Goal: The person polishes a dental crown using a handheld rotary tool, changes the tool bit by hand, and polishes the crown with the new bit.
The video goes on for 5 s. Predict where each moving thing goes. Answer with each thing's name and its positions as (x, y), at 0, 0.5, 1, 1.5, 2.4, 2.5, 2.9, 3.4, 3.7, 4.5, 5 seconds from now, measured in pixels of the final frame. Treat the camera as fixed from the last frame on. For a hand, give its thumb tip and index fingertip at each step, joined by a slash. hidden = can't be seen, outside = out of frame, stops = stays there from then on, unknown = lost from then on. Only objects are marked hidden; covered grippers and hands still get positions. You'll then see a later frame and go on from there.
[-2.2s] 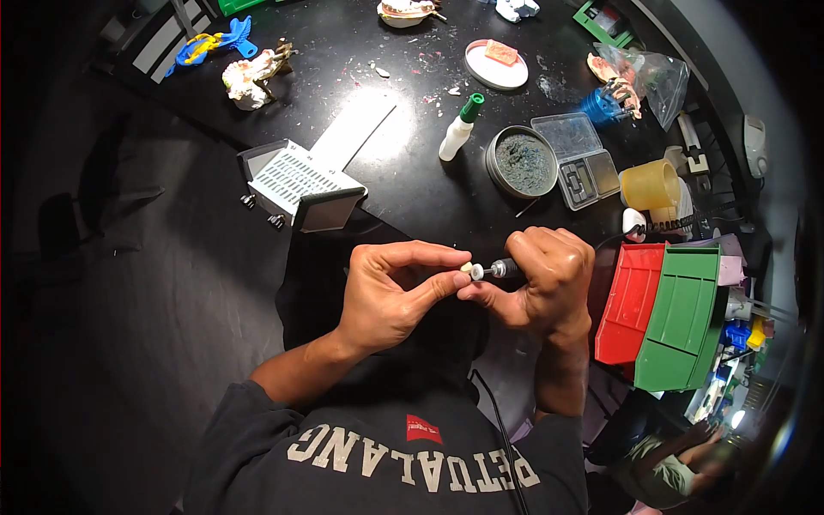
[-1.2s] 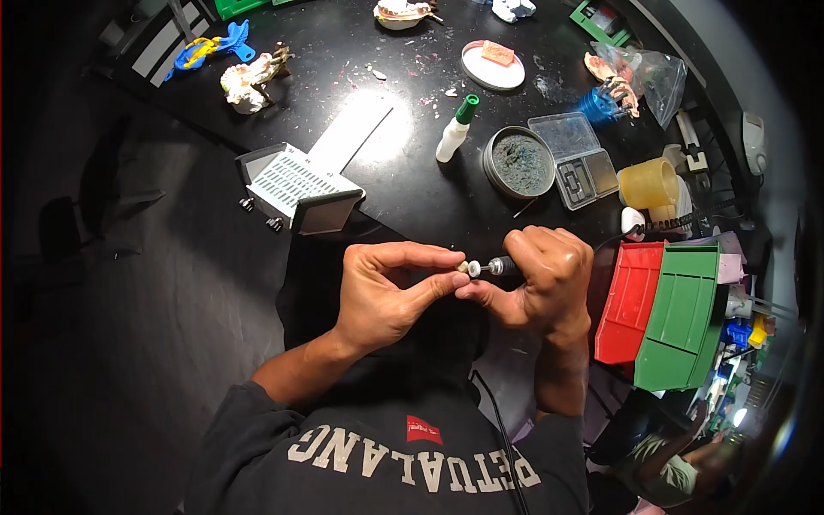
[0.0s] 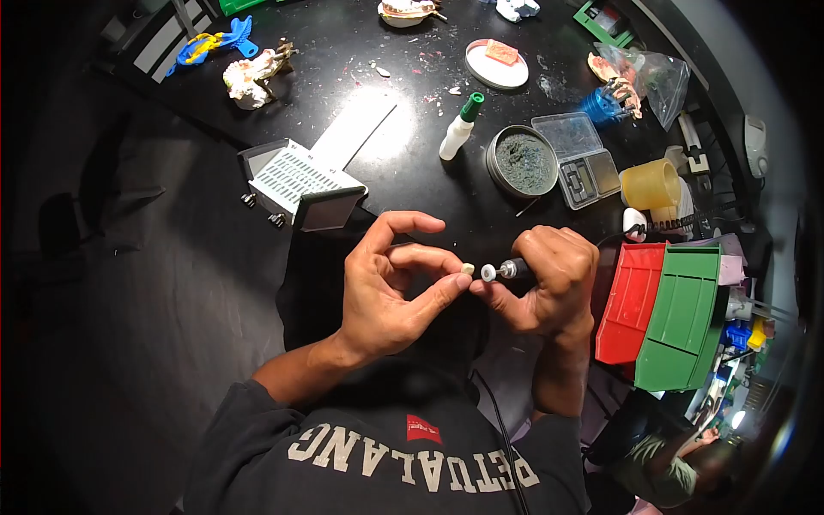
small ivory dental crown: (467, 268) (467, 270) (465, 273) (469, 276) (468, 286) (467, 286) (466, 287) (466, 283) (464, 275) stops
black handheld rotary tool: (516, 269) (508, 270) (506, 270) (523, 272) (507, 276) (507, 279) (505, 281) (505, 276) (503, 271) stops
white polishing wheel bit: (489, 273) (478, 274) (475, 274) (496, 277) (478, 284) (478, 285) (476, 289) (476, 283) (473, 277) stops
left hand: (463, 279)/(438, 225) (456, 278)/(439, 230) (456, 283)/(438, 228) (457, 286)/(464, 269) (459, 288)/(447, 234) (459, 289)/(447, 236) (460, 288)/(447, 239) (458, 285)/(442, 241) (458, 279)/(435, 243) (453, 275)/(436, 248) (455, 277)/(435, 254)
right hand: (463, 286)/(534, 268) (455, 291)/(529, 268) (459, 288)/(527, 267) (477, 273)/(531, 266) (465, 291)/(524, 272) (464, 291)/(524, 274) (459, 292)/(529, 274) (465, 285)/(523, 272) (466, 276)/(520, 268) stops

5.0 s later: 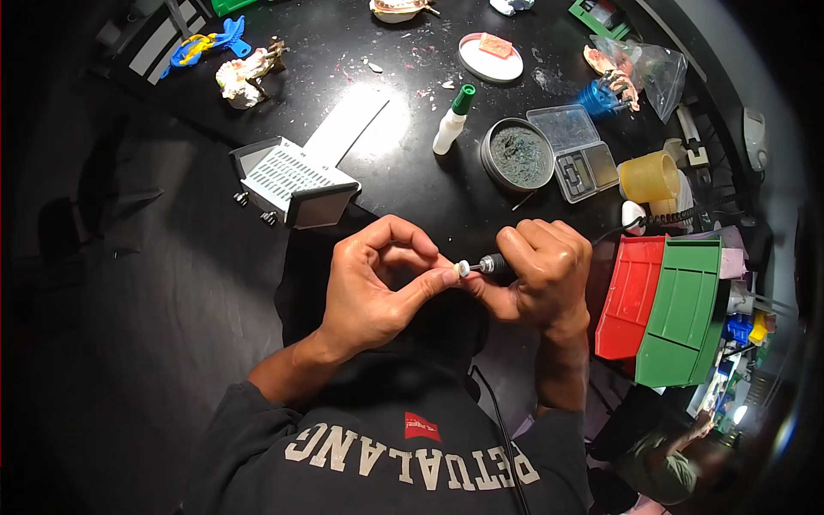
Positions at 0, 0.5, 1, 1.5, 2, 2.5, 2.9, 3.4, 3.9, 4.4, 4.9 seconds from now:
white polishing wheel bit: (465, 269) (472, 266) (469, 267) (466, 268) (481, 266) (485, 262) (480, 265) (472, 274) (466, 276) stops
left hand: (449, 273)/(429, 250) (452, 270)/(431, 251) (452, 271)/(432, 257) (452, 271)/(428, 255) (448, 266)/(450, 230) (451, 278)/(459, 249) (453, 280)/(458, 251) (446, 281)/(452, 259) stops

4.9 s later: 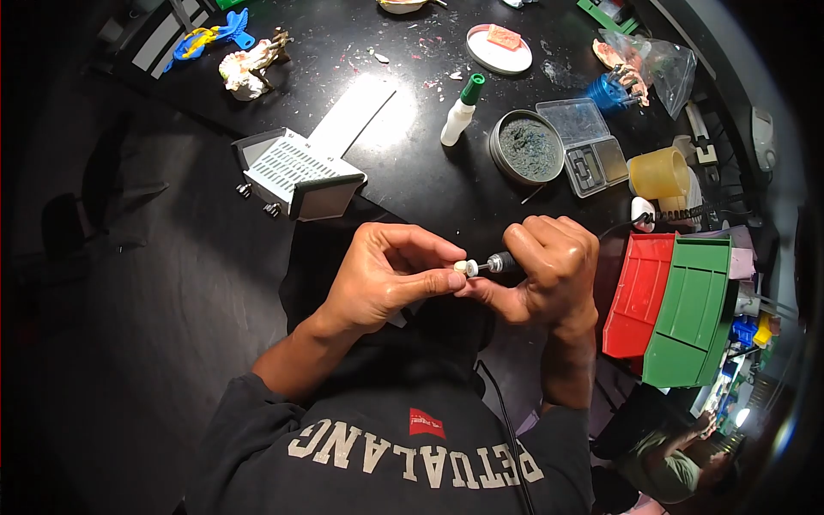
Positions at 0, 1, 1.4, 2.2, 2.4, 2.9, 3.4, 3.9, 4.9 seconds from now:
black handheld rotary tool: (505, 263) (522, 271) (517, 275) (506, 266) (506, 267) (506, 269) (507, 271) (507, 268) (516, 278)
white polishing wheel bit: (472, 268) (494, 280) (487, 286) (474, 274) (475, 276) (476, 278) (477, 279) (478, 278) (487, 288)
left hand: (455, 277)/(457, 256) (464, 278)/(475, 259) (466, 277)/(473, 259) (462, 277)/(460, 265) stops
right hand: (460, 286)/(521, 259) (481, 273)/(534, 264) (471, 279)/(533, 267) (454, 294)/(535, 267) (456, 293)/(535, 267) (458, 290)/(534, 269) (457, 286)/(532, 266) (459, 290)/(527, 266) (459, 293)/(534, 270)

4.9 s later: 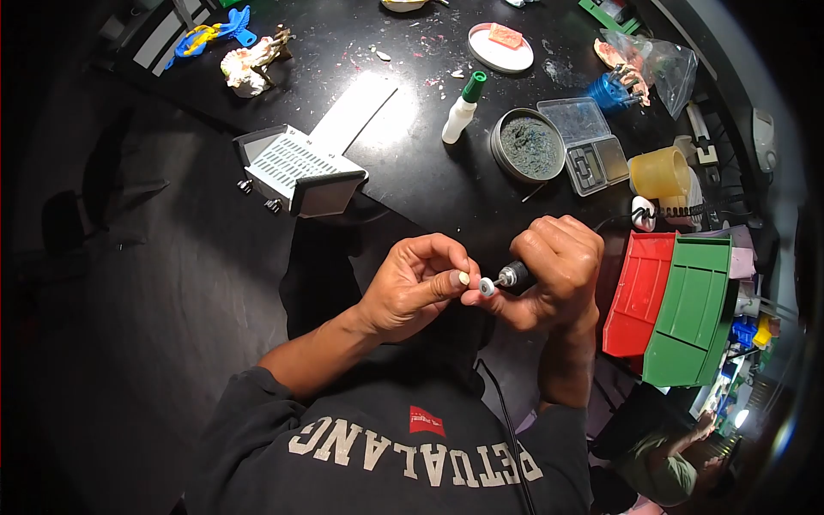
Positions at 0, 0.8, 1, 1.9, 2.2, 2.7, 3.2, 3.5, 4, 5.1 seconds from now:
small ivory dental crown: (463, 278) (470, 282) (472, 285) (469, 282) (470, 283) (472, 287) (471, 286) (467, 284) (475, 214) (471, 209)
black handheld rotary tool: (516, 276) (523, 271) (522, 272) (520, 271) (520, 270) (521, 271) (523, 272) (523, 272) (569, 258) (632, 261)
white polishing wheel bit: (488, 286) (494, 282) (492, 284) (493, 281) (492, 282) (493, 281) (495, 282) (493, 282) (551, 257) (659, 247)
left hand: (459, 280)/(460, 265) (465, 289)/(459, 277) (470, 290)/(466, 283) (467, 289)/(463, 281) (469, 291)/(463, 283) (474, 299)/(465, 286) (466, 294)/(466, 287) (461, 292)/(461, 287) (463, 223)/(472, 217) (630, 288)/(649, 254)
right hand: (459, 290)/(535, 268) (474, 276)/(535, 262) (477, 277)/(534, 261) (473, 277)/(534, 261) (472, 277)/(534, 261) (469, 282)/(535, 261) (472, 280)/(535, 261) (470, 279)/(533, 261) (539, 252)/(565, 247) (636, 233)/(601, 246)

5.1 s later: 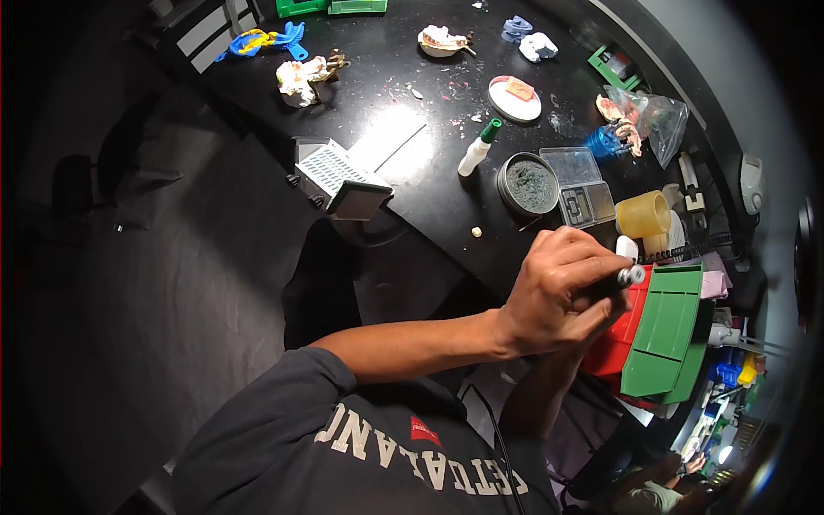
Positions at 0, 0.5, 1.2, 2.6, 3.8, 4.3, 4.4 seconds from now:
black handheld rotary tool: (610, 282) (603, 323) (556, 264) (585, 279) (550, 265) stops
white polishing wheel bit: (636, 274) (630, 341) (526, 219) hidden hidden hidden hidden
thin metal bur bit: (528, 225) (528, 225) hidden (534, 244) hidden (536, 245) (536, 246)
left hand: (607, 300)/(622, 270) (588, 340)/(612, 323) (538, 235)/(546, 200) (517, 244)/(508, 246) (537, 233)/(534, 211) (529, 237)/(526, 211) (527, 238)/(523, 212)
right hand: (616, 262)/(585, 274) (571, 277)/(574, 290) (558, 255)/(567, 270) (572, 265)/(581, 282) (529, 261)/(556, 266) (520, 265)/(556, 268) (521, 265)/(556, 267)

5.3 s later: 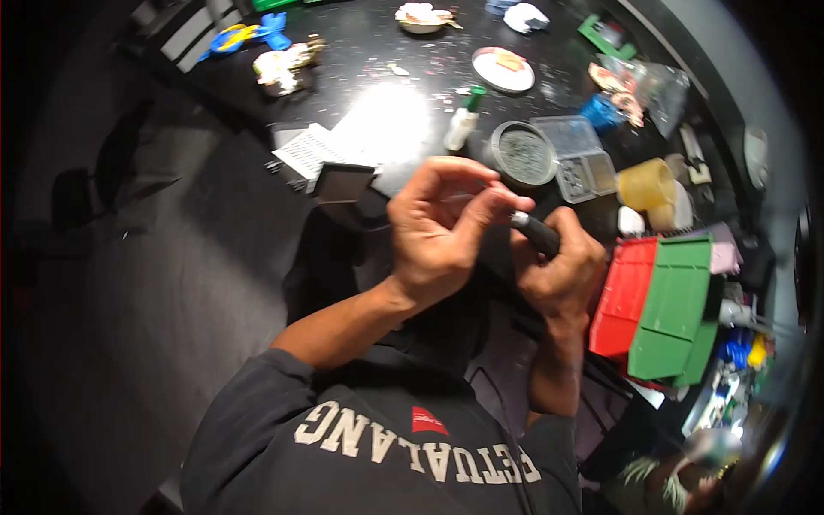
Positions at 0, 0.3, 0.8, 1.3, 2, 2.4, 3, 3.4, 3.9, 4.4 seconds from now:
small ivory dental crown: hidden hidden hidden hidden hidden (468, 208) (468, 208) (471, 215) (473, 225) (478, 239)
black handheld rotary tool: (539, 236) (534, 234) (534, 230) (548, 236) (564, 230) (558, 229) (567, 208) (554, 210) (532, 242) (527, 247)
thin metal bur bit: (503, 212) (507, 212) (498, 203) (531, 218) (552, 208) (543, 207) (555, 183) (537, 189) (510, 237) (501, 247)
left hand: (501, 197)/(490, 175) (494, 199)/(484, 174) (494, 200)/(483, 171) (540, 260)/(557, 221) (517, 268)/(525, 196) (381, 361)/(368, 293) (446, 226)/(452, 209) (464, 213)/(474, 201) (466, 230)/(466, 211) (471, 246)/(466, 235)
right hand: (514, 236)/(545, 234) (513, 238)/(546, 236) (512, 233)/(545, 235) (521, 224)/(548, 233) (543, 216)/(562, 235) (537, 213)/(560, 236) (537, 205)/(561, 197) (527, 208)/(554, 202) (499, 234)/(533, 233) (482, 238)/(529, 241)

